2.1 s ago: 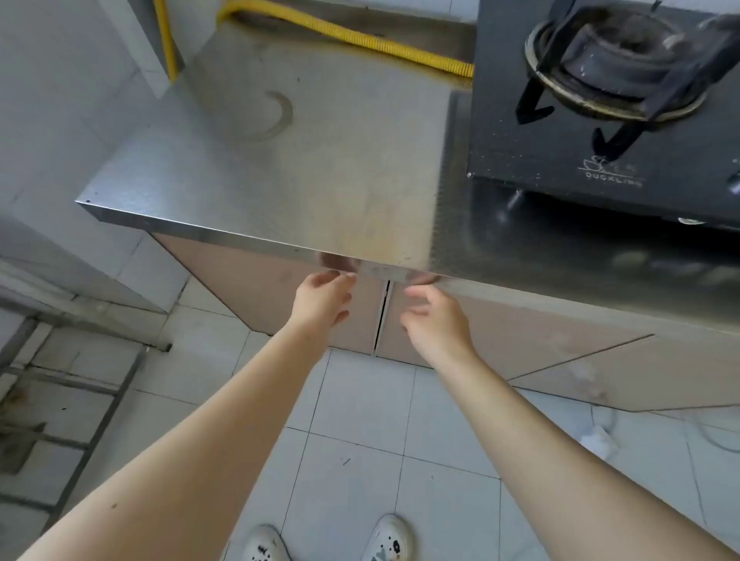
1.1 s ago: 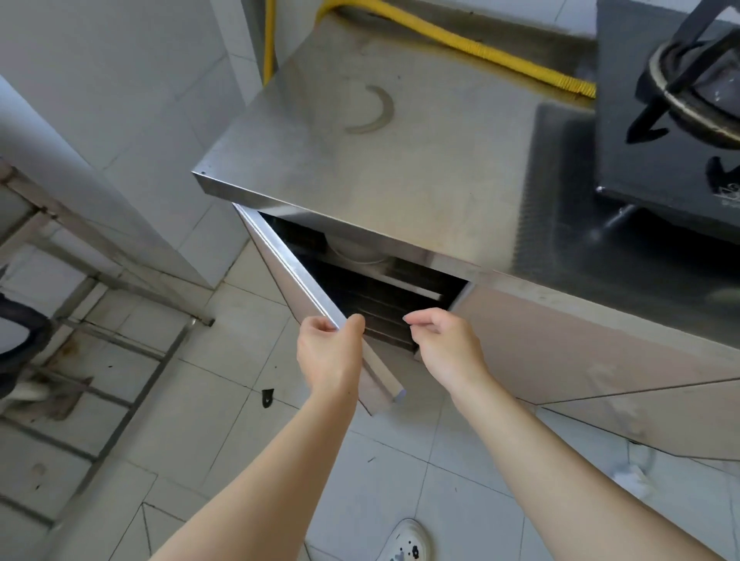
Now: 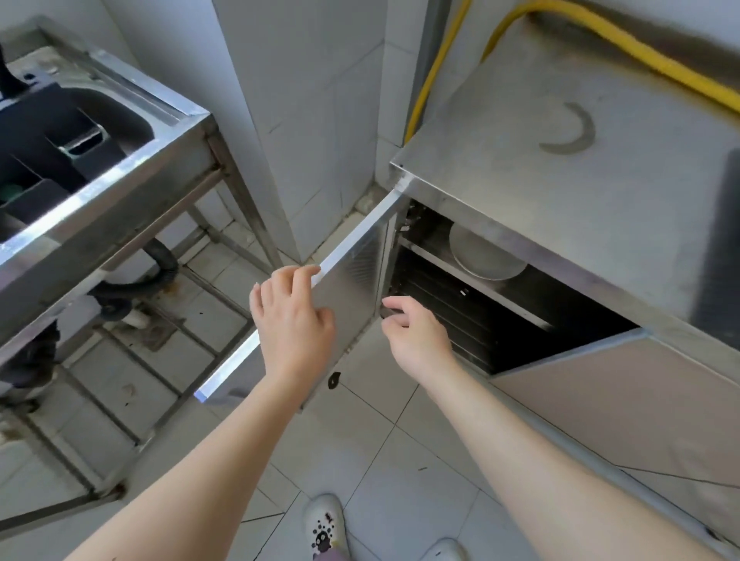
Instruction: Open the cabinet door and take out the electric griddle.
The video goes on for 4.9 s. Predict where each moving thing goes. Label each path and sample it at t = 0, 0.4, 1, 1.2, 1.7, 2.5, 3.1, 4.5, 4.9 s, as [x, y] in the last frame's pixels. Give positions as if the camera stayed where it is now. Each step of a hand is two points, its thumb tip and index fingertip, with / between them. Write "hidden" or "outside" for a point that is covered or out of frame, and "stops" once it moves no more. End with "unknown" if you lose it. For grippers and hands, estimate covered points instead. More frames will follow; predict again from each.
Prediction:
pink cabinet door with metal back: [335, 303] [312, 305] stops
pink cabinet door with metal back: [619, 405] [619, 405] outside outside outside outside outside stops
left hand: [310, 311]/[312, 274] [533, 342]/[538, 310] [678, 366]/[660, 343] [699, 394]/[646, 383] outside outside [614, 382]/[609, 373] [450, 286]/[434, 263] [452, 283]/[436, 258]
right hand: [391, 318]/[381, 298] [590, 354]/[574, 337] outside/[739, 404] outside outside outside [698, 456]/[673, 427] [482, 309]/[486, 301] [469, 284]/[468, 288]

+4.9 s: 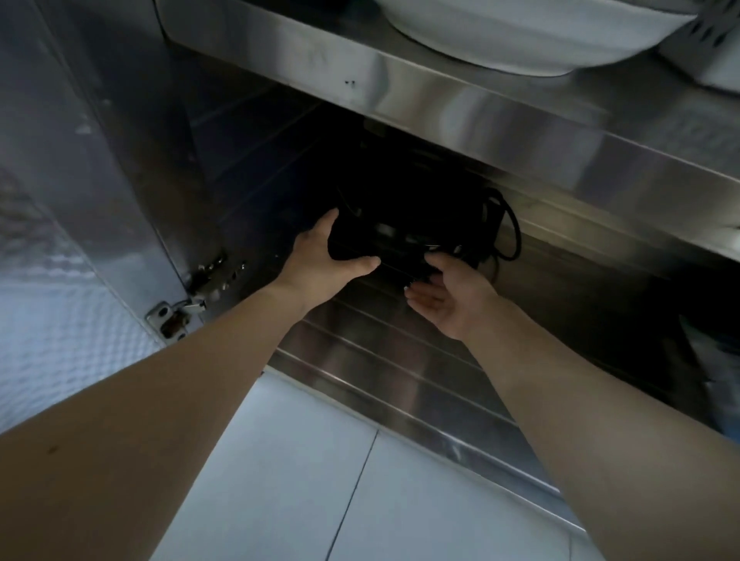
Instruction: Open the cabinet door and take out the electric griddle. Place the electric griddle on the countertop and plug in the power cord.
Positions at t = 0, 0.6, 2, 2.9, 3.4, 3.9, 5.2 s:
black electric griddle: [410, 208] [385, 206] [476, 345] [484, 373] [465, 481] hidden hidden
black power cord with plug: [506, 226] [506, 226] [509, 254] [492, 253] [438, 259] [399, 216] hidden
left hand: [377, 254]/[334, 203] [347, 251]/[312, 208] [392, 364]/[393, 351] [463, 337]/[406, 306] [410, 464]/[361, 395] unknown
right hand: [418, 257]/[417, 275] [397, 219]/[398, 241] [549, 335]/[540, 353] [537, 355]/[541, 365] [549, 421]/[548, 387] unknown

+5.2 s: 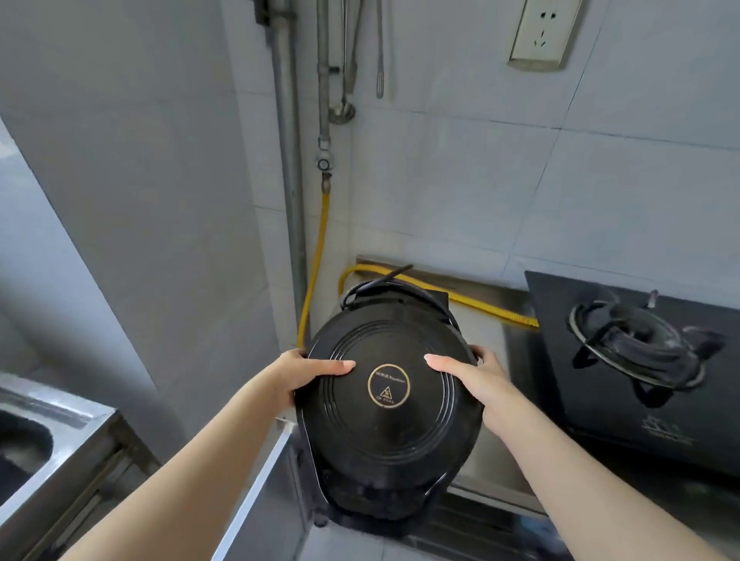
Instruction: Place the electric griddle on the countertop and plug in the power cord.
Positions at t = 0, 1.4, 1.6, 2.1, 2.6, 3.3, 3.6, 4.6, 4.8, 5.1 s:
black electric griddle: [388, 399] [399, 313] stops
black power cord with plug: [391, 283] [414, 258] [410, 253] [405, 246] [385, 249] [363, 252] [350, 255] [409, 220] [413, 223] [421, 248]
left hand: [359, 367]/[329, 360] [378, 269]/[358, 260] [379, 265]/[367, 256] [377, 257]/[380, 254] [366, 259]/[379, 250] [342, 234]/[342, 239] [352, 199]/[351, 198] [379, 238]/[366, 238] [381, 252]/[367, 247] [380, 248]/[375, 248]
right hand: [426, 356]/[458, 345] [447, 274]/[453, 275] [446, 268]/[448, 264] [448, 254]/[445, 251] [428, 261]/[425, 261] [396, 251]/[390, 252] [378, 246]/[369, 233] [435, 158]/[441, 167] [445, 152]/[447, 164] [472, 157]/[462, 181]

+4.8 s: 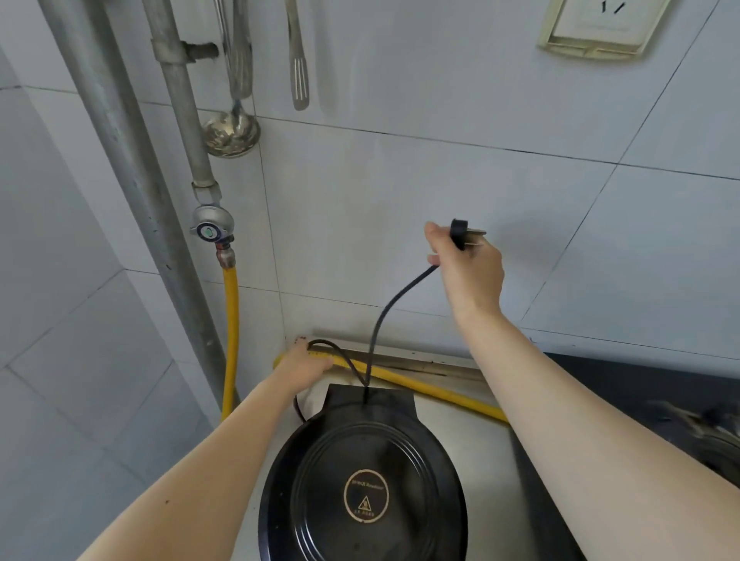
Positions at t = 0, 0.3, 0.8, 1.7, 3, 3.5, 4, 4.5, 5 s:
black power cord with plug: [379, 324] [394, 365] [388, 286] [448, 307] [506, 236] [503, 236] [497, 227] [497, 229] [493, 242]
left hand: [331, 359]/[310, 341] [329, 346]/[322, 341] [339, 283]/[332, 272] [486, 137]/[500, 74] [537, 82]/outside [538, 81]/outside [527, 81]/outside [544, 62]/outside [544, 85]/outside
right hand: [433, 220]/[435, 236] [479, 224]/[459, 258] [469, 205]/[478, 220] [585, 91]/[602, 77] outside [587, 4]/[638, 3] [616, 5]/[639, 29] outside/[630, 47] outside/[627, 59]

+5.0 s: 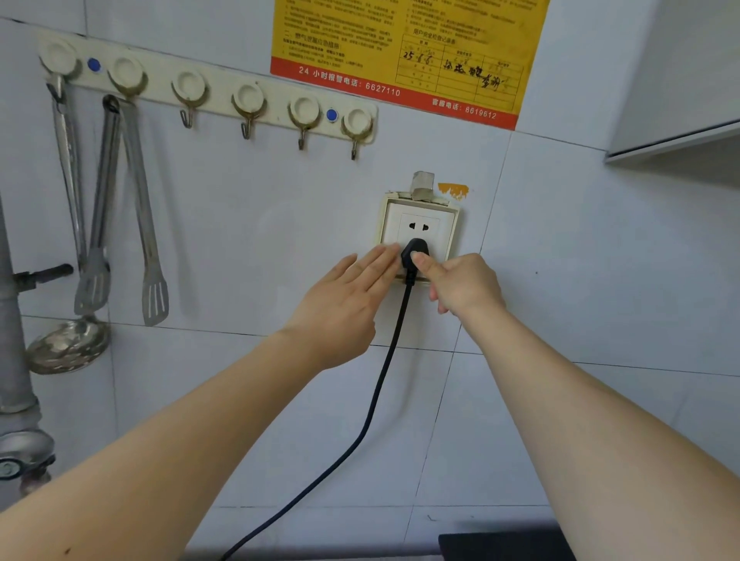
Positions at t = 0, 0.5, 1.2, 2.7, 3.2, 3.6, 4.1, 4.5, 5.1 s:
black power cord with plug: [368, 422] [340, 460] [346, 499] stops
left hand: [373, 308]/[398, 248] [355, 321]/[378, 262] outside/[230, 526] outside outside outside outside outside outside
right hand: [414, 248]/[428, 291] [413, 246]/[429, 286] [259, 550]/outside outside outside outside outside outside outside

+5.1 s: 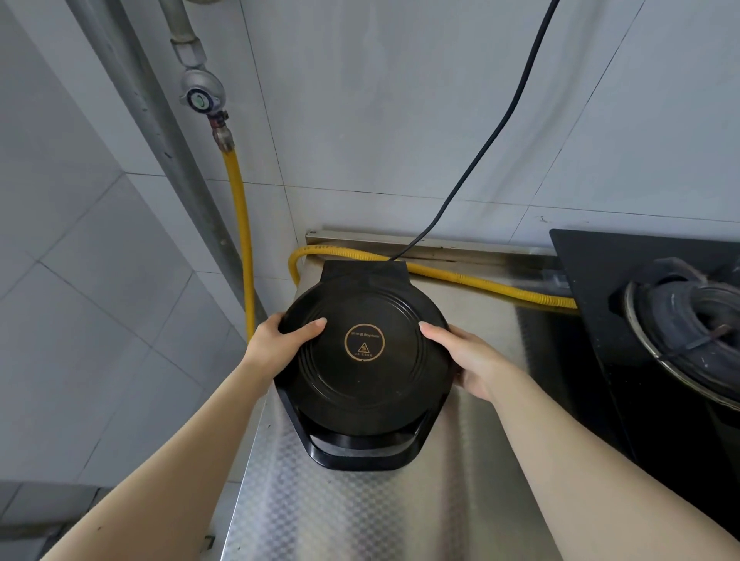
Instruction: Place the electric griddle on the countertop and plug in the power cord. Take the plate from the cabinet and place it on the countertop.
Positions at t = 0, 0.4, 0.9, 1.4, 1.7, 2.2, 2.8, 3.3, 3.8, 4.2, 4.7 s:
left hand: [323, 316]/[297, 316] [315, 323]/[293, 324] [315, 322]/[292, 324] [321, 319]/[296, 287] [350, 340]/[343, 306] [462, 498]/[451, 452] outside outside [416, 479]/[405, 457] [361, 438]/[328, 424] [349, 432]/[338, 419]
right hand: [416, 325]/[418, 328] [409, 331]/[414, 333] [410, 330]/[414, 335] [417, 326]/[440, 317] [441, 335]/[444, 318] [565, 504]/[546, 499] outside outside [462, 478]/[456, 480] [421, 446]/[423, 425] [414, 442]/[413, 443]

